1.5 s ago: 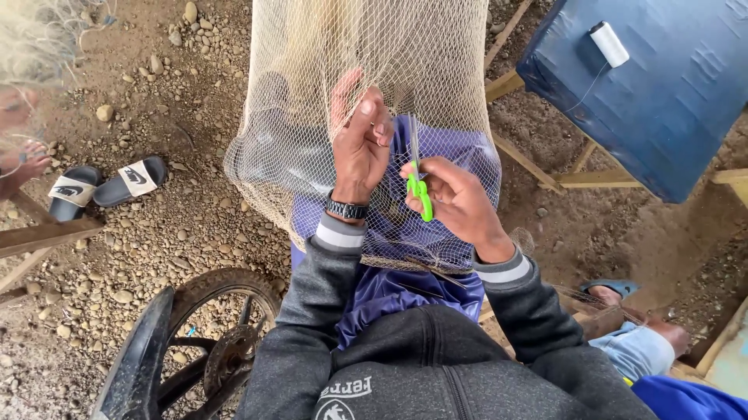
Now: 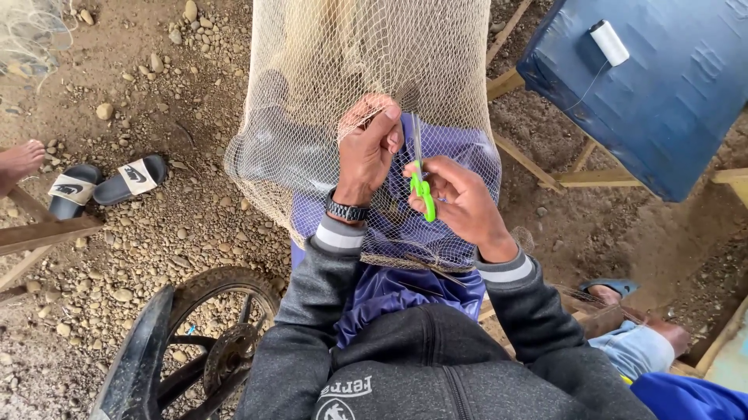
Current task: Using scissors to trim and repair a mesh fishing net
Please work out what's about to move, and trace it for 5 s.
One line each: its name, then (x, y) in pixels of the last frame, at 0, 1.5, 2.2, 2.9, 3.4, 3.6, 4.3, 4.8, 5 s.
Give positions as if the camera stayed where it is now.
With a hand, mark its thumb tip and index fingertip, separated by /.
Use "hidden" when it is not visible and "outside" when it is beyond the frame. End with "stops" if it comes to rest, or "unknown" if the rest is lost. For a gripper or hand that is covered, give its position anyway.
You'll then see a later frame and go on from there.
green-handled scissors: (420, 175) (411, 154) (407, 148) (412, 148) (416, 154) (415, 156) (403, 154) stops
left hand: (394, 111)/(395, 132) (386, 137)/(389, 144) (378, 119)/(382, 144) (382, 120)/(382, 144) (382, 112)/(381, 140) (387, 107)/(386, 137) (383, 108)/(386, 142) (384, 107)/(386, 135) (384, 106)/(385, 131)
right hand: (410, 202)/(406, 173) (423, 158)/(394, 157) (411, 153)/(390, 151) (413, 159)/(396, 152) (421, 167)/(399, 160) (425, 168)/(396, 159) (416, 162)/(386, 156) (417, 165)/(386, 157) (419, 170)/(386, 162)

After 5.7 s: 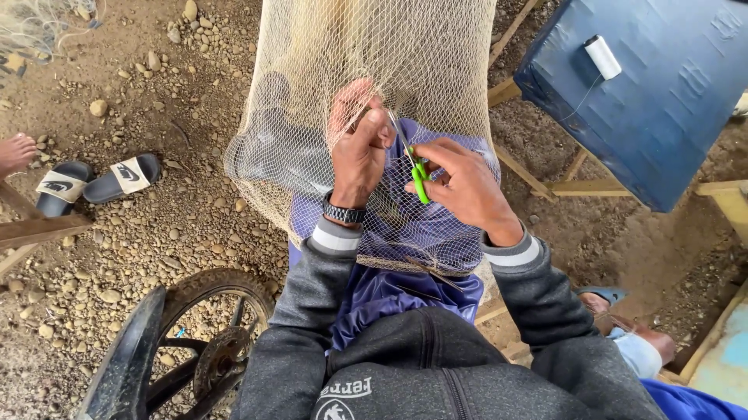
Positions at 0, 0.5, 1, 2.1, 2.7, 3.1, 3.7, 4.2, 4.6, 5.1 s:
green-handled scissors: (414, 163) (409, 157) (413, 146) (424, 168) (407, 172) (403, 168) (404, 165) stops
left hand: (376, 107)/(386, 109) (366, 118)/(380, 135) (370, 119)/(381, 147) (383, 128)/(390, 152) (384, 129)/(385, 156) (388, 127)/(387, 157) (391, 130)/(390, 154) (393, 133)/(391, 152) (393, 136)/(392, 150) (395, 138)/(395, 144)
right hand: (411, 182)/(406, 151) (414, 172)/(404, 144) (418, 166)/(408, 134) (429, 200)/(412, 177) (420, 189)/(389, 173) (414, 186)/(384, 169) (415, 180)/(385, 164) (415, 178)/(386, 161) stops

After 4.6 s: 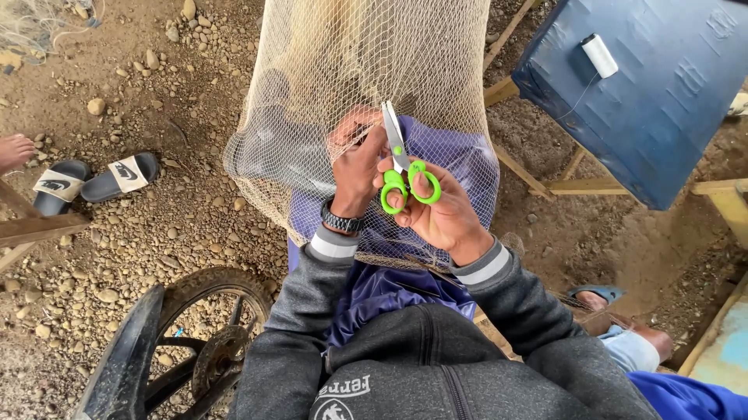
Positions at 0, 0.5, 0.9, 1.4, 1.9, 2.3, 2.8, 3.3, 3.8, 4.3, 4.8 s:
green-handled scissors: (401, 159) (400, 158) (399, 159) (409, 168) (405, 156) (405, 154) (402, 160) (415, 173) (427, 169) (409, 138) (412, 137)
left hand: (392, 135)/(391, 149) (393, 137)/(393, 144) (391, 129)/(391, 146) (391, 137)/(390, 149) (393, 142)/(391, 151) (392, 136)/(393, 149) (385, 133)/(387, 153) (390, 123)/(388, 152) (391, 127)/(394, 146) (394, 147)/(393, 165) (390, 159)/(396, 170)
right hand: (412, 174)/(384, 158) (413, 172)/(384, 156) (409, 172)/(381, 156) (427, 181)/(392, 169) (422, 168)/(387, 157) (421, 164)/(388, 155) (421, 165)/(386, 160) (431, 189)/(396, 176) (417, 198)/(410, 159) (400, 171)/(400, 138) (406, 171)/(399, 137)

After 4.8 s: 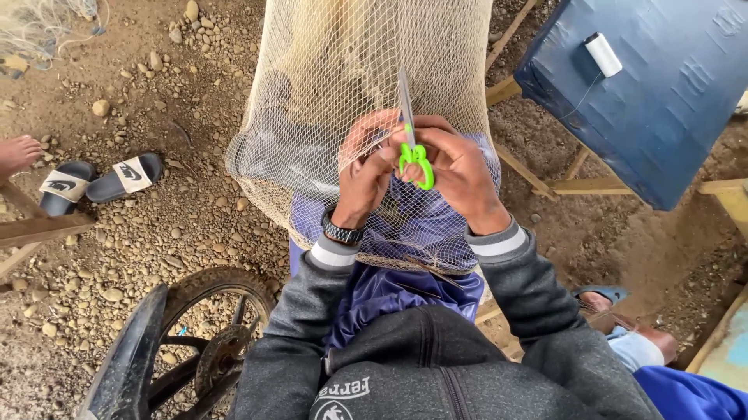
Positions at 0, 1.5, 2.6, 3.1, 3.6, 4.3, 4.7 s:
green-handled scissors: (409, 136) (407, 188) (407, 177) (407, 176) (420, 190) (412, 199) (408, 193)
left hand: (389, 159)/(395, 169) (390, 150)/(390, 171) (391, 146)/(388, 177) (386, 152)/(385, 176) (396, 143)/(395, 168) (401, 153)/(400, 179) (400, 151)/(404, 177)
right hand: (403, 170)/(396, 137) (422, 207)/(388, 192) (421, 188)/(390, 173) (422, 184)/(390, 173) (432, 210)/(400, 193) (426, 217)/(389, 202) (420, 209)/(386, 193)

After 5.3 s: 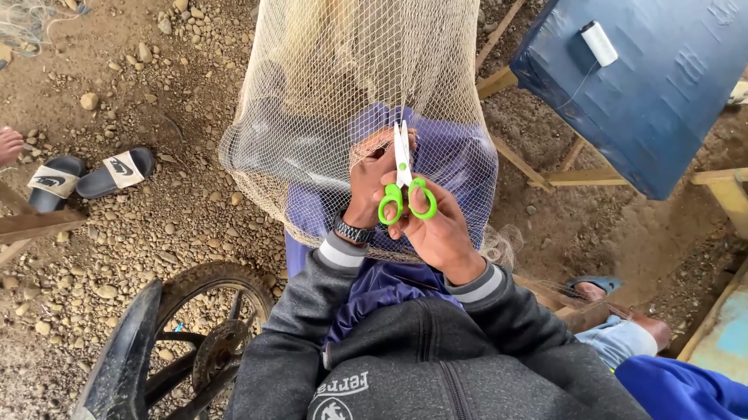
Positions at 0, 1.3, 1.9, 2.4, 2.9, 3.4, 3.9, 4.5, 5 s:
green-handled scissors: (403, 174) (406, 180) (437, 162) (422, 157) (413, 154) (426, 151) (421, 165) (428, 187) (431, 200)
beige mesh fishing net: (361, 125) (362, 124) (364, 126) (364, 127) (363, 128) (364, 127) (364, 130) (367, 142) (365, 137)
left hand: (402, 161)/(413, 137) (400, 142)/(404, 162) (411, 138)/(420, 145) (424, 142)/(428, 158) (420, 148)/(427, 152) (389, 139)/(400, 120) (400, 158)/(401, 146) (413, 164)/(406, 175) (415, 150)/(405, 170)
right hand: (415, 187)/(385, 170) (416, 193)/(385, 182) (422, 194)/(422, 159) (404, 187)/(408, 155) (401, 187)/(404, 156) (418, 182)/(416, 151) (417, 193)/(416, 167) (420, 216)/(417, 186) (440, 227)/(415, 203)

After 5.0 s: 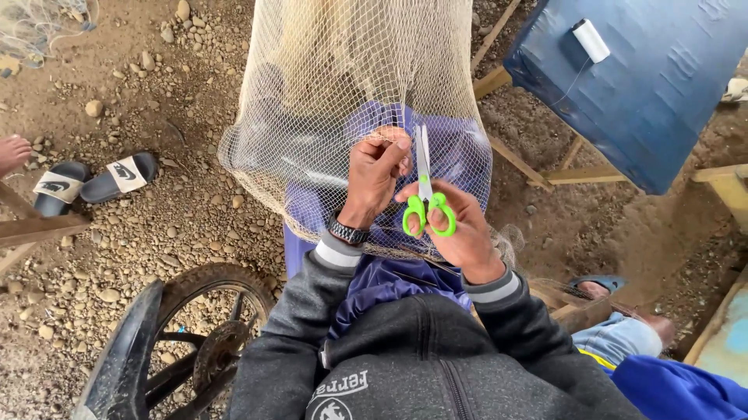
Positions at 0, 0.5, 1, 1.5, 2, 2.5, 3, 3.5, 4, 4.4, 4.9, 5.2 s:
green-handled scissors: (424, 186) (417, 175) (423, 172) (422, 171) (423, 173) (430, 177) (441, 150) (425, 138) (425, 155) (423, 169) (422, 170) (419, 173)
left hand: (407, 138)/(398, 158) (409, 130)/(405, 157) (403, 130)/(399, 151) (402, 133)/(394, 153) (400, 138)/(390, 152) (403, 141)/(404, 146) (414, 143)/(414, 151) (419, 148)/(417, 151) (397, 150)/(402, 142) (406, 151)/(411, 146) (404, 157)/(410, 149) (408, 158)/(412, 155)
right hand: (433, 212)/(409, 190) (430, 190)/(399, 182) (445, 175)/(407, 179) (445, 173)/(406, 179) (445, 173)/(406, 179) (453, 179)/(416, 187) (431, 176)/(423, 148) (419, 166)/(414, 145) (414, 184)/(411, 158) (409, 194)/(410, 165) (412, 198)/(411, 168) (410, 200)/(409, 173)

